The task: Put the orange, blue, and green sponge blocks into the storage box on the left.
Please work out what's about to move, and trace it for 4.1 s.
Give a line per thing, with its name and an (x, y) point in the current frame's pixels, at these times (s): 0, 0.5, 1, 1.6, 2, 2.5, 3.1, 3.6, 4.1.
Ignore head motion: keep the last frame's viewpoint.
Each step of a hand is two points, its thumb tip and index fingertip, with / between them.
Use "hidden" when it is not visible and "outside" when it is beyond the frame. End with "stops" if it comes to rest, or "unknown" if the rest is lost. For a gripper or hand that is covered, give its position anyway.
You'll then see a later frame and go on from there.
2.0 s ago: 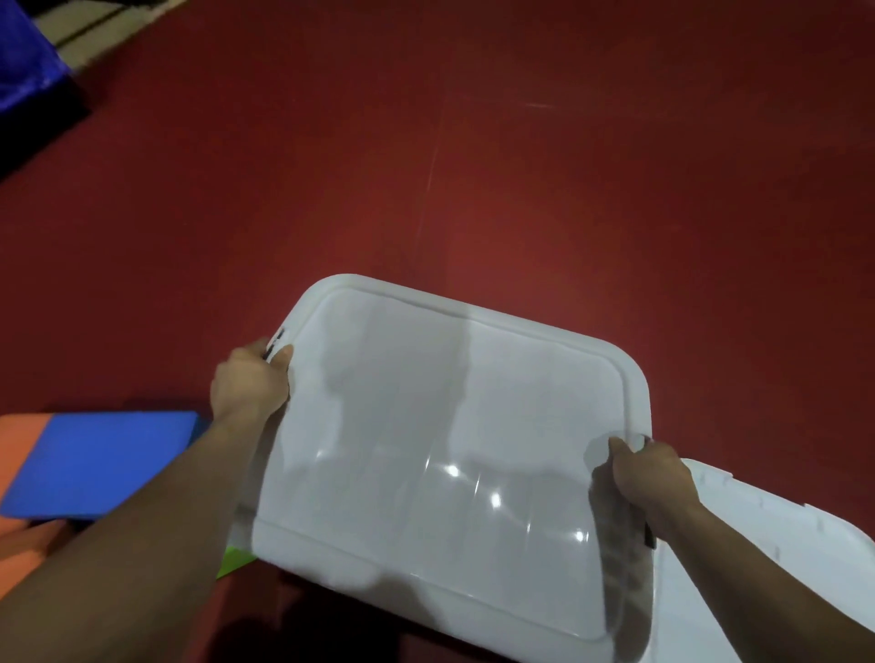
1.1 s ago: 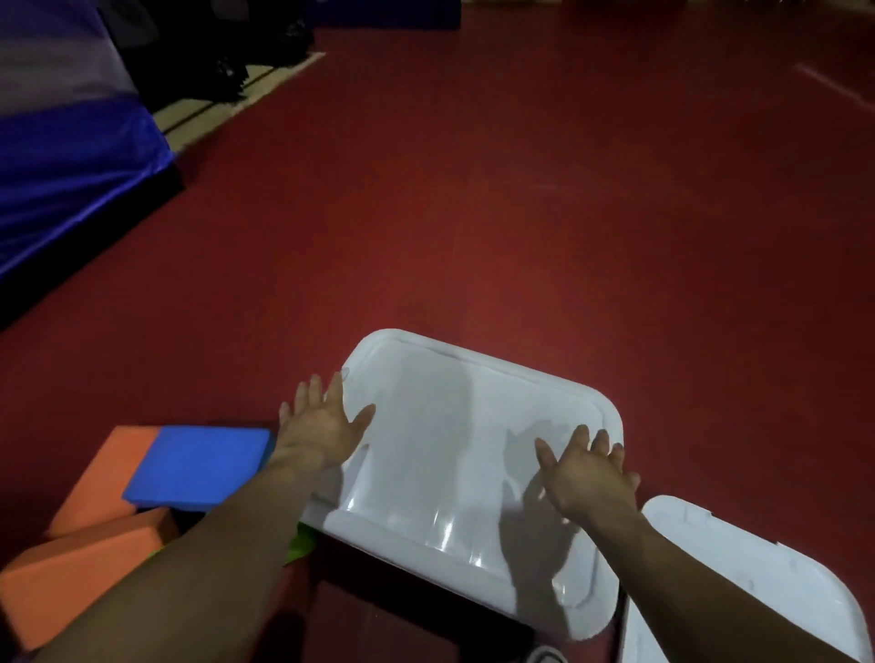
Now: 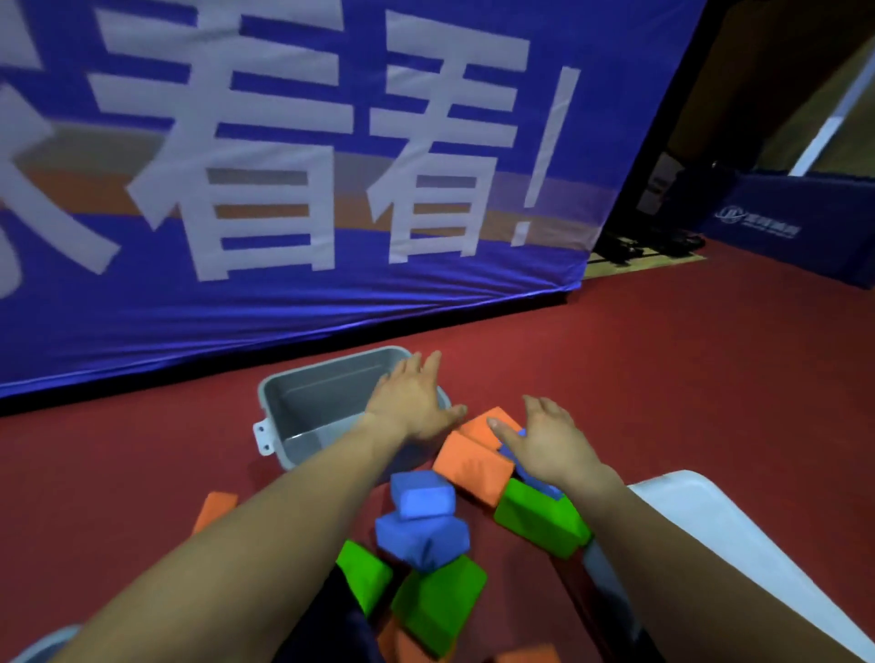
orange sponge block: (473, 466) (473, 466) (473, 466) (469, 463) (476, 446) (482, 420) (432, 414) (390, 424) (392, 429)
blue sponge block: (526, 465) (526, 465) (526, 465) (536, 463) (543, 472) (521, 453) (479, 423) (446, 405) (433, 410)
left hand: (465, 407)/(434, 350) (442, 440)/(421, 399) (495, 456)/(488, 425) (506, 476)/(504, 440) (504, 459)/(498, 432) (489, 432)/(465, 415) (455, 431)/(414, 431) (422, 424)/(388, 452) (393, 412)/(399, 430)
right hand: (489, 418)/(527, 399) (475, 420)/(499, 414) (533, 447)/(548, 442) (533, 465)/(565, 451) (542, 459)/(566, 476) (521, 424)/(538, 435) (465, 376)/(489, 391) (435, 429)/(464, 375) (430, 401)/(447, 374)

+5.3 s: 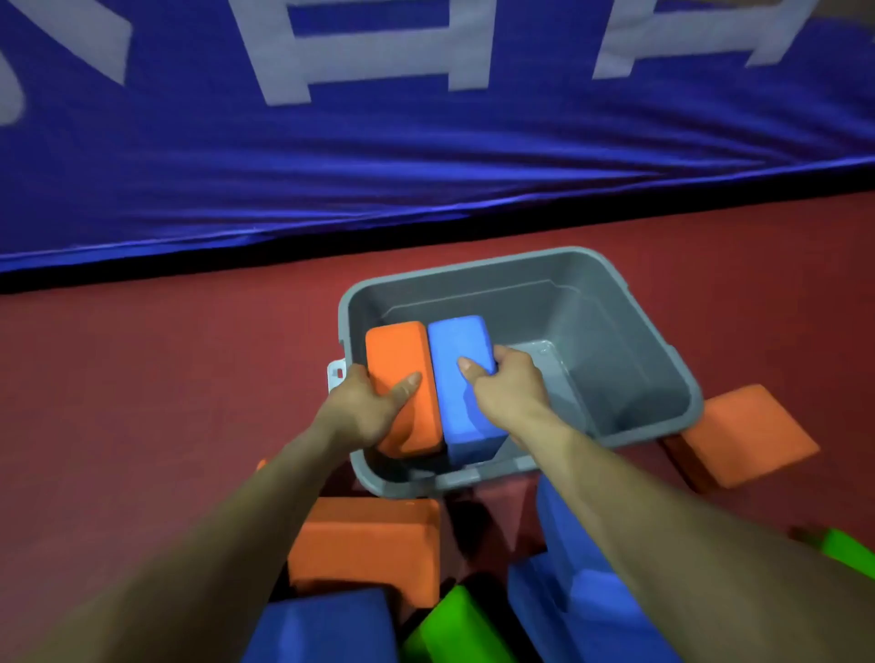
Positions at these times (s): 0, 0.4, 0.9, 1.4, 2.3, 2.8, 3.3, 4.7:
orange sponge block: (402, 387) (402, 419) (402, 418) (409, 420) stops
blue sponge block: (466, 385) (453, 415) (443, 414) (464, 412) stops
orange sponge block: (745, 435) (745, 435) (745, 435) (745, 435) (745, 435) (744, 436) (766, 450) outside
left hand: (426, 368)/(381, 384) (409, 407)/(367, 377) (399, 410)/(389, 407) (518, 446)/(479, 420) (804, 518)/(759, 476) (750, 463)/(680, 473) (783, 490)/(712, 472) outside
right hand: (463, 358)/(472, 369) (449, 398)/(457, 404) (444, 408)/(473, 394) (528, 457)/(550, 441) (854, 554)/outside (790, 562)/outside (868, 570)/outside outside

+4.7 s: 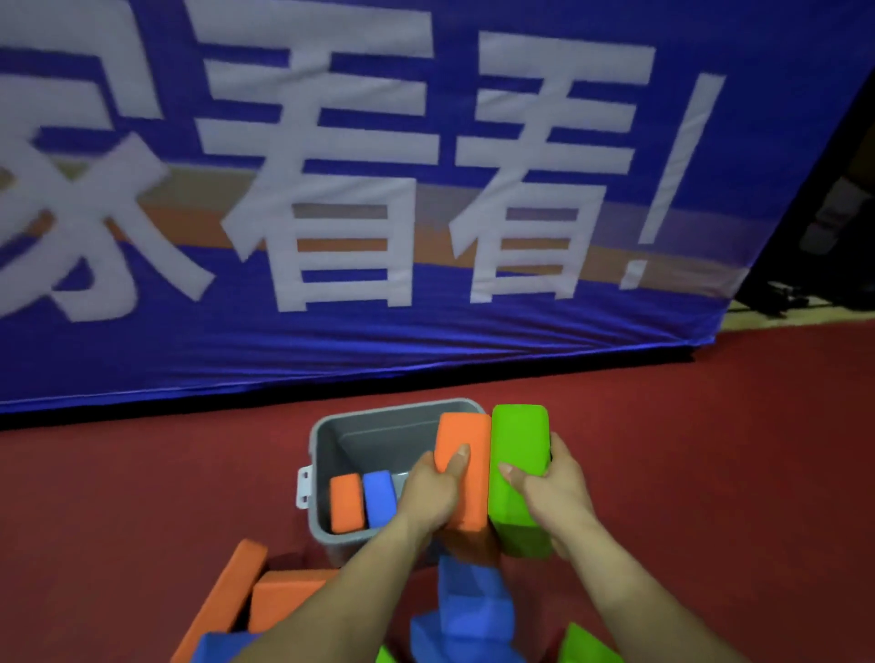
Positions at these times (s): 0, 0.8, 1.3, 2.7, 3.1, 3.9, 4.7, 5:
orange sponge block: (463, 476) (354, 397) (339, 428) (336, 449) stops
green sponge block: (520, 476) (391, 391) (372, 422) (365, 449) stops
blue sponge block: (444, 643) (444, 643) (444, 643) (444, 643) (444, 643) (444, 643) outside (459, 637)
blue sponge block: (474, 597) (474, 597) (474, 597) (474, 597) (474, 597) (474, 597) (486, 611) (506, 623)
left hand: (467, 445)/(459, 465) (354, 385)/(348, 392) (340, 416)/(333, 422) (344, 458)/(333, 445) (394, 502)/(384, 482) (468, 637)/(429, 620) (454, 607)/(444, 641) (475, 610)/(460, 596)
right hand: (497, 472)/(519, 443) (378, 396)/(392, 376) (360, 424)/(372, 412) (356, 468)/(371, 449) (403, 504)/(420, 483) (463, 614)/(475, 583) (478, 619)/(502, 594) (488, 593)/(506, 619)

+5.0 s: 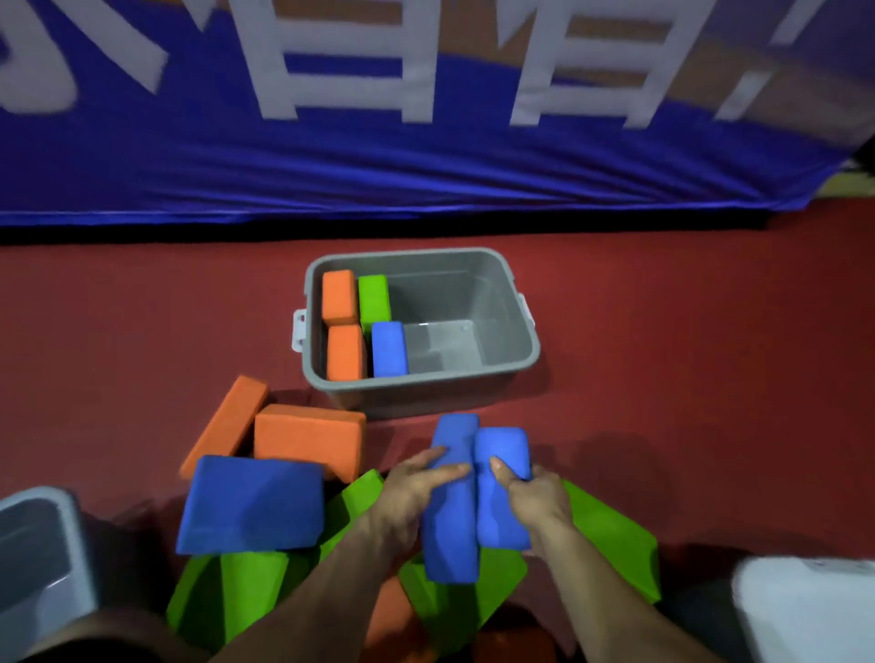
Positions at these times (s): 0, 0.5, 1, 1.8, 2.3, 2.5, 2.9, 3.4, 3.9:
blue sponge block: (451, 498) (458, 475) (484, 459) (487, 331) (435, 314) (422, 335) (410, 353) (410, 360) (414, 346)
blue sponge block: (503, 485) (531, 503) (591, 554) (564, 339) (477, 301) (459, 324) (443, 343) (439, 353) (448, 343)
left hand: (472, 480)/(457, 460) (442, 538)/(417, 483) (490, 485)/(482, 559) (512, 286)/(490, 312) (436, 273)/(421, 294) (425, 298)/(408, 319) (407, 326)/(381, 324) (411, 339)/(393, 317) (432, 378)/(417, 366)
right hand: (488, 460)/(505, 483) (525, 499)/(531, 515) (602, 560)/(618, 565) (571, 303)/(589, 323) (469, 275)/(478, 290) (450, 300)/(458, 314) (435, 324)/(452, 333) (432, 340)/(467, 335) (438, 369)/(467, 356)

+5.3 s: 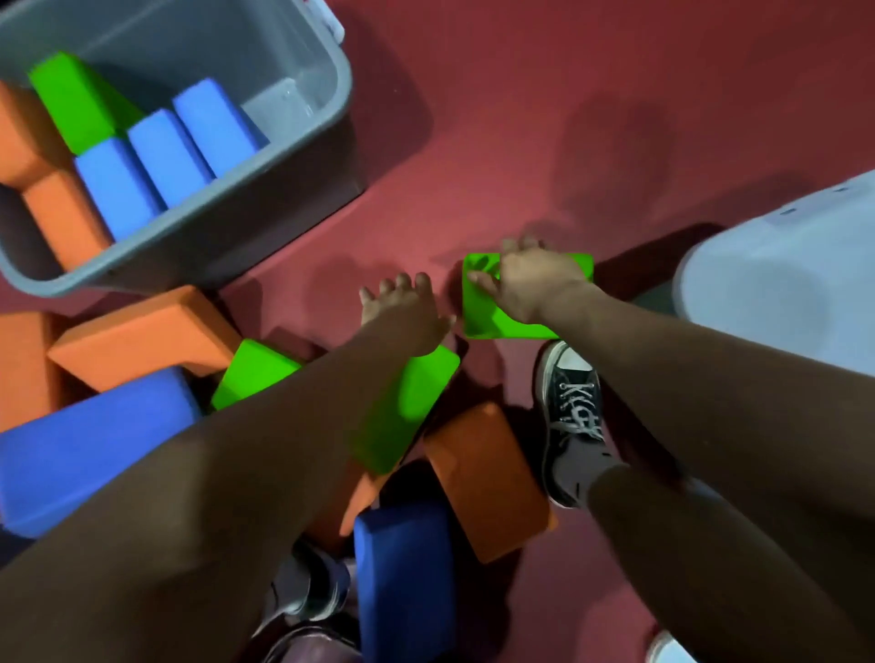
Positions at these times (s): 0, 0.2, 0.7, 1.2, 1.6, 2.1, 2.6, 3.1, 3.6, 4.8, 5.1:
green sponge block: (403, 406) (403, 406) (390, 388) (343, 292) (369, 295) (408, 315) (375, 338) (381, 339) outside outside outside
green sponge block: (526, 295) (526, 295) (549, 304) (546, 292) (510, 315) (508, 313) (456, 323) (461, 322) (280, 225) outside outside
left hand: (452, 316)/(418, 282) (433, 310)/(399, 281) (418, 344)/(385, 332) (363, 256)/(311, 253) (393, 326)/(345, 306) (422, 317)/(389, 323) (402, 314)/(389, 317) (388, 315)/(369, 324) outside/(60, 260) outside outside
right hand: (473, 273)/(510, 256) (451, 278)/(495, 257) (453, 310)/(493, 258) (490, 277)/(540, 242) (493, 314)/(508, 258) (442, 325)/(497, 268) (443, 322)/(430, 300) (420, 330)/(421, 314) (93, 262)/(141, 204) outside outside

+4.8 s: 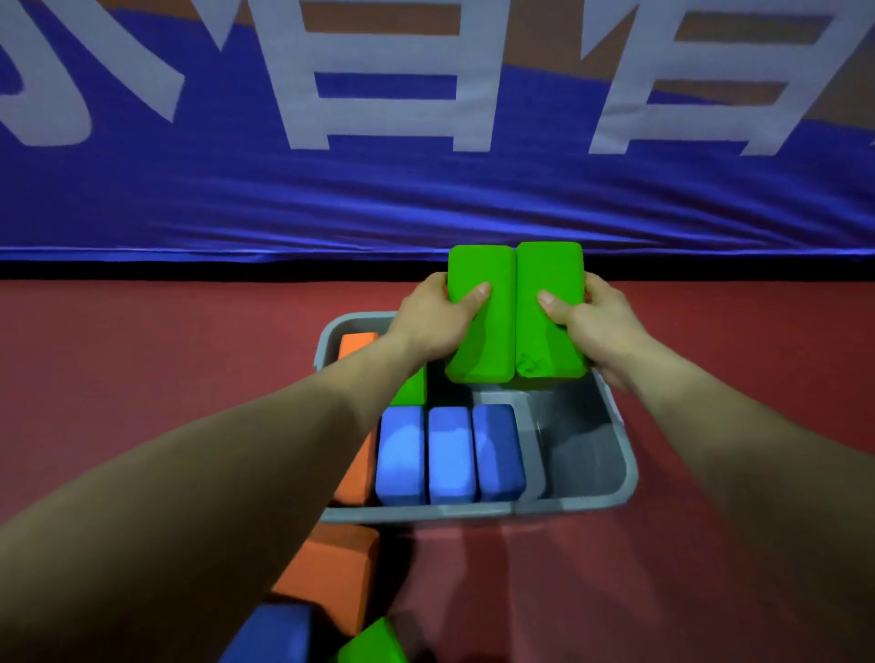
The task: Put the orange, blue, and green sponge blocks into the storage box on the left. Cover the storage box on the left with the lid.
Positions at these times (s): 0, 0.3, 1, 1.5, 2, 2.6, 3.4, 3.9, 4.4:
green sponge block: (481, 313) (465, 333) (446, 319) (445, 340) (434, 367) (437, 374) stops
green sponge block: (550, 310) (524, 331) (502, 312) (496, 335) (474, 365) (475, 372) stops
left hand: (494, 283)/(472, 297) (476, 300)/(457, 315) (446, 285)/(438, 303) (447, 312)/(433, 336) (438, 345)/(407, 323) (444, 374)/(428, 340) unknown
right hand: (535, 296)/(545, 278) (507, 312)/(514, 304) (486, 293)/(492, 287) (483, 321)/(486, 313) (459, 349)/(487, 337) (472, 379)/(497, 353) unknown

